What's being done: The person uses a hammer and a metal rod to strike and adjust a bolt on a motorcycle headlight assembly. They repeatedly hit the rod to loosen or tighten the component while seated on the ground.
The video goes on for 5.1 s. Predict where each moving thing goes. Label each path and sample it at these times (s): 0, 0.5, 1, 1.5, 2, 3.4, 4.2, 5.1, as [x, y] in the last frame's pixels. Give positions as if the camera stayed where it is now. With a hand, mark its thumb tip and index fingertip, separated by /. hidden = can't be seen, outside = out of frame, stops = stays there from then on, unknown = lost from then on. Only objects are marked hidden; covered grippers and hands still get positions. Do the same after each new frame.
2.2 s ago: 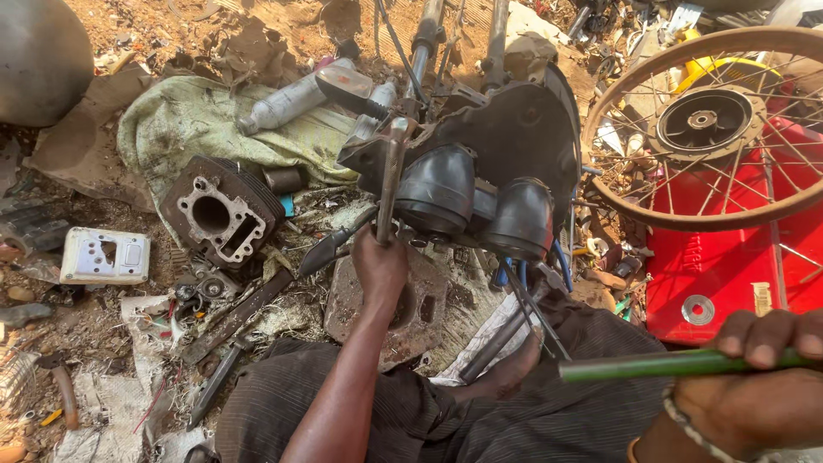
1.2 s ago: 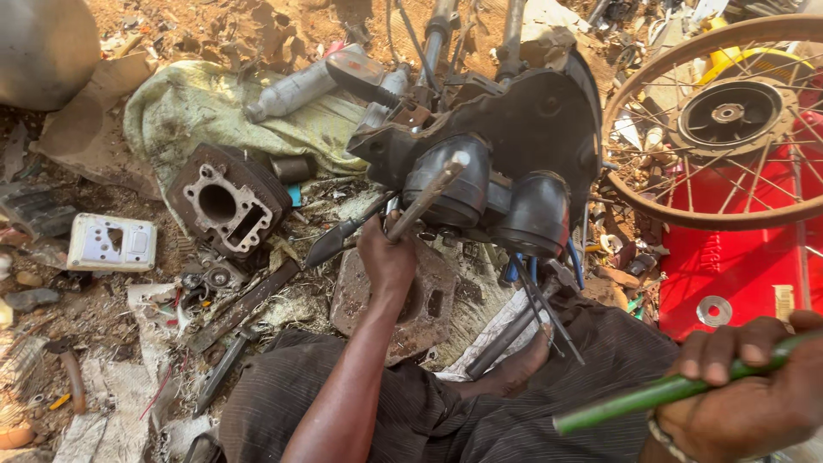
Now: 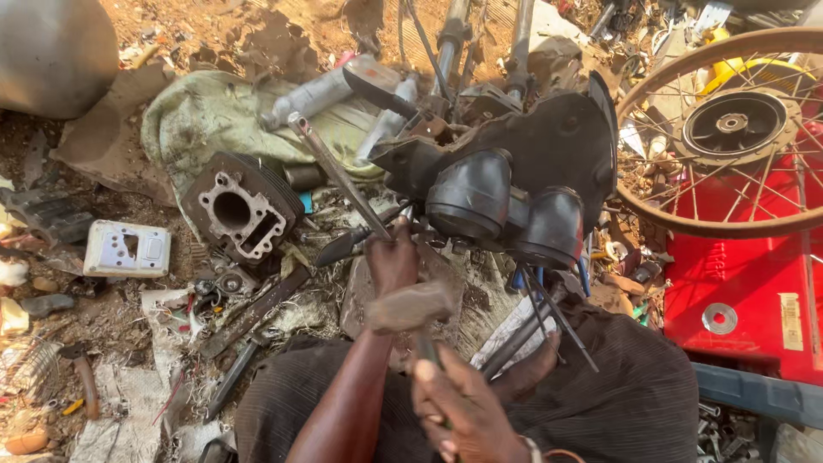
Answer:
green-handled hammer: [424, 350] [521, 368] [516, 328] [491, 332] stops
L-shaped metal socket wrench: [347, 186] [373, 213] [448, 241] [429, 224] hidden [403, 197] [397, 179] [342, 208]
motorcycle headlight and fork assembly: [504, 161] [504, 161] [504, 161] [504, 161] [504, 161] [515, 139] [510, 141] [509, 159]
left hand: [404, 222]/[417, 234] [406, 224]/[413, 235] [411, 233]/[406, 221] [413, 224]/[414, 228] [421, 224]/[416, 219] [408, 216]/[394, 217] [418, 172]/[410, 198] [339, 199]/[366, 208]
right hand: [430, 361]/[413, 369] [522, 338]/[507, 341] [496, 340]/[513, 326] [495, 132]/[461, 127] [390, 76]/[367, 92] [397, 155]/[432, 157] [370, 150]/[360, 126] [380, 194]/[386, 181]

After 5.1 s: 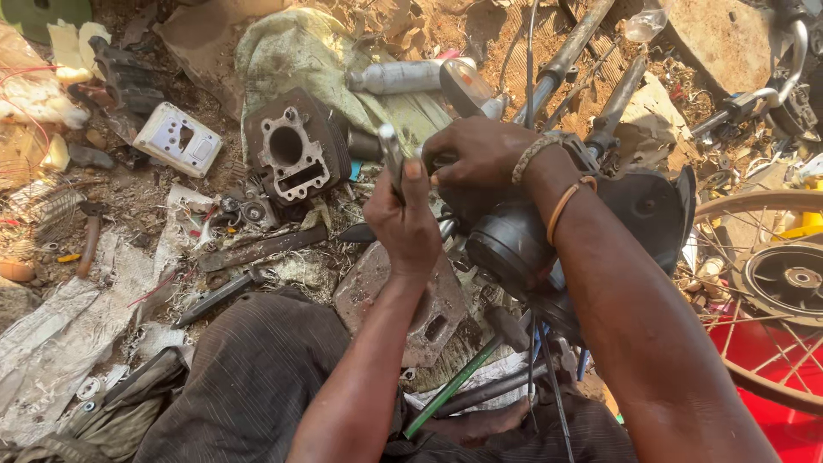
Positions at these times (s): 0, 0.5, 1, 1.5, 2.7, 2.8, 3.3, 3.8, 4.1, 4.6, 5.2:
L-shaped metal socket wrench: [396, 174] [349, 182] [462, 322] [483, 296] [491, 308] [489, 309] [488, 313] [507, 302] [512, 259] [479, 236] [481, 238]
left hand: [399, 162]/[417, 185] [338, 145]/[360, 172] [539, 354]/[514, 332] [450, 232]/[442, 241] [453, 226]/[446, 245] [453, 225]/[446, 239] [450, 220]/[449, 233] [451, 224]/[450, 246] [450, 226]/[457, 236] [439, 219]/[454, 226] [466, 236]/[459, 236]
right hand: [434, 180]/[443, 172] [434, 193]/[440, 175] [522, 389]/[520, 325] [547, 355]/[546, 329] [537, 350]/[550, 346] [535, 351]/[547, 347] [575, 336]/[570, 331] [627, 318]/[595, 305] [609, 203]/[586, 209] [497, 135]/[504, 153] [518, 182]/[544, 156]

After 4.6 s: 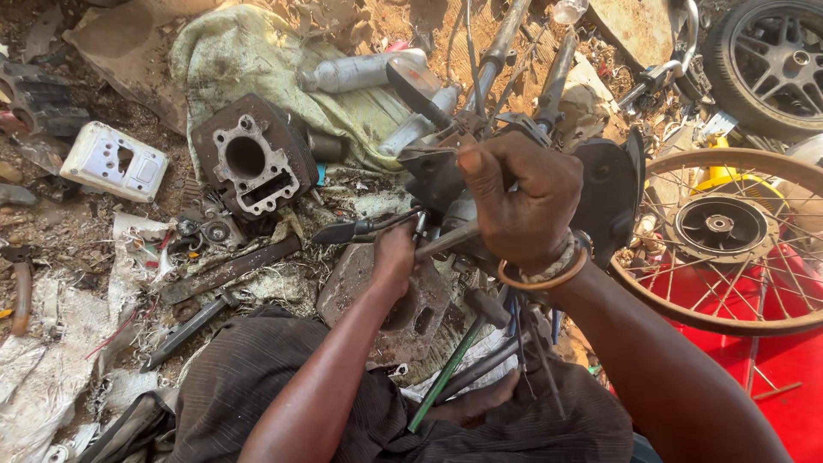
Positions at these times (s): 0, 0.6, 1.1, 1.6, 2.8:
green-handled hammer: [459, 352] [459, 352] [459, 352] [473, 374] [527, 189]
L-shaped metal socket wrench: [453, 238] [457, 244] [437, 228] [464, 222] [436, 250]
left hand: [407, 219]/[423, 224] [438, 237]/[432, 237] [460, 228]/[440, 243] [496, 220]/[458, 247] [437, 250]/[421, 240]
right hand: [466, 153]/[473, 165] [495, 202]/[514, 171] [464, 405]/[475, 399] [486, 360]/[467, 367] [514, 227]/[540, 211]

